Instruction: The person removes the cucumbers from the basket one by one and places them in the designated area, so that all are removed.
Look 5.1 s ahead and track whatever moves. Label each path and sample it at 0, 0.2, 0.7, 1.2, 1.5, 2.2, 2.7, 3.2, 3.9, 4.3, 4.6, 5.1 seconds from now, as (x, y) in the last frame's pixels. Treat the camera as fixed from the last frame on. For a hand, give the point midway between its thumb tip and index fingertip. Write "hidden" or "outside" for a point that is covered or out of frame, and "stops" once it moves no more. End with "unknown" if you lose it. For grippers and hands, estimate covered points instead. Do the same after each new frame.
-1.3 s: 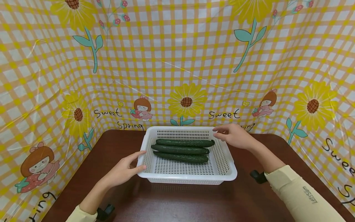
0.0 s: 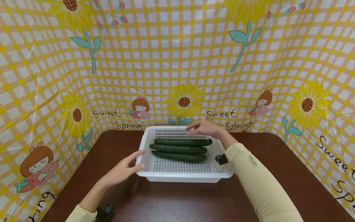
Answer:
right hand: (196, 131) (195, 133) (193, 137) (194, 142) (194, 143) (194, 144) (194, 145) (194, 145) (195, 144) (195, 145) (196, 144) (200, 141)

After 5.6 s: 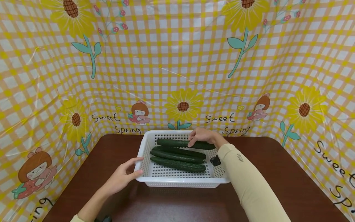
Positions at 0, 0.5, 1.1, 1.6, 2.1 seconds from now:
long dark green cucumber: (186, 144) (191, 138) (209, 132) (228, 132) (240, 136)
right hand: (200, 143) (204, 138) (222, 133) (241, 132) (252, 137)

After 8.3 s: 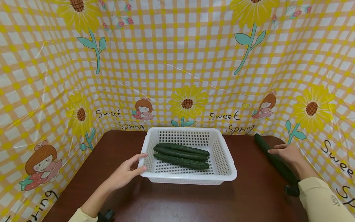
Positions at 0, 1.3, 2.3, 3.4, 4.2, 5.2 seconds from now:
right hand: (279, 148) (246, 130) (218, 124) (204, 130) (202, 140) (198, 147)

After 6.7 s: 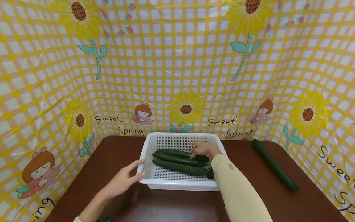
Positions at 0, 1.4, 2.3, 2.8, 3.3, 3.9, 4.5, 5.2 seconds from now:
slightly curved dark green cucumber: (183, 154) (183, 153) (183, 153) (183, 153) (183, 153) (183, 152) (185, 148) (191, 139)
right hand: (200, 155) (199, 155) (199, 153) (199, 154) (199, 155) (200, 154) (201, 148) (207, 140)

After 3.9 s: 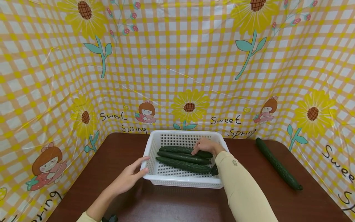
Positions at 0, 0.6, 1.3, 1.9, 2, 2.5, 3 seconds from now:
slightly curved dark green cucumber: (186, 150) (188, 146) (194, 137) (203, 129) (205, 128) (216, 125) (230, 127)
right hand: (203, 152) (204, 146) (210, 138) (223, 131) (224, 131) (234, 129) (243, 132)

